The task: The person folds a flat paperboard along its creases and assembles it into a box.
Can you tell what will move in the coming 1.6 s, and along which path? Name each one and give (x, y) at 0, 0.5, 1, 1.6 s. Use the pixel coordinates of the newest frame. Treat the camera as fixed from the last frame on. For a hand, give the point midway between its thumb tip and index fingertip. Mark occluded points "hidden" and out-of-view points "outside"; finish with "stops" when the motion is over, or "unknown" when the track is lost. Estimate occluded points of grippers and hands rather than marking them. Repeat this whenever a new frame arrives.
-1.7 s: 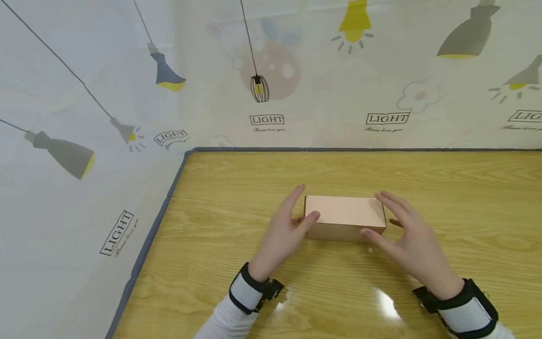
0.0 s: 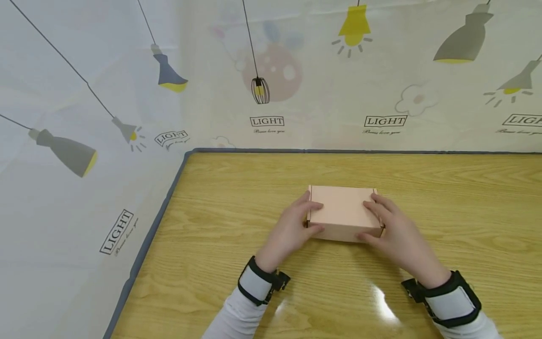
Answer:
pink cardboard box: (343, 213) (342, 210) (339, 198) (338, 197)
left hand: (321, 214) (321, 215) (319, 204) (319, 201)
right hand: (357, 216) (356, 216) (353, 203) (351, 202)

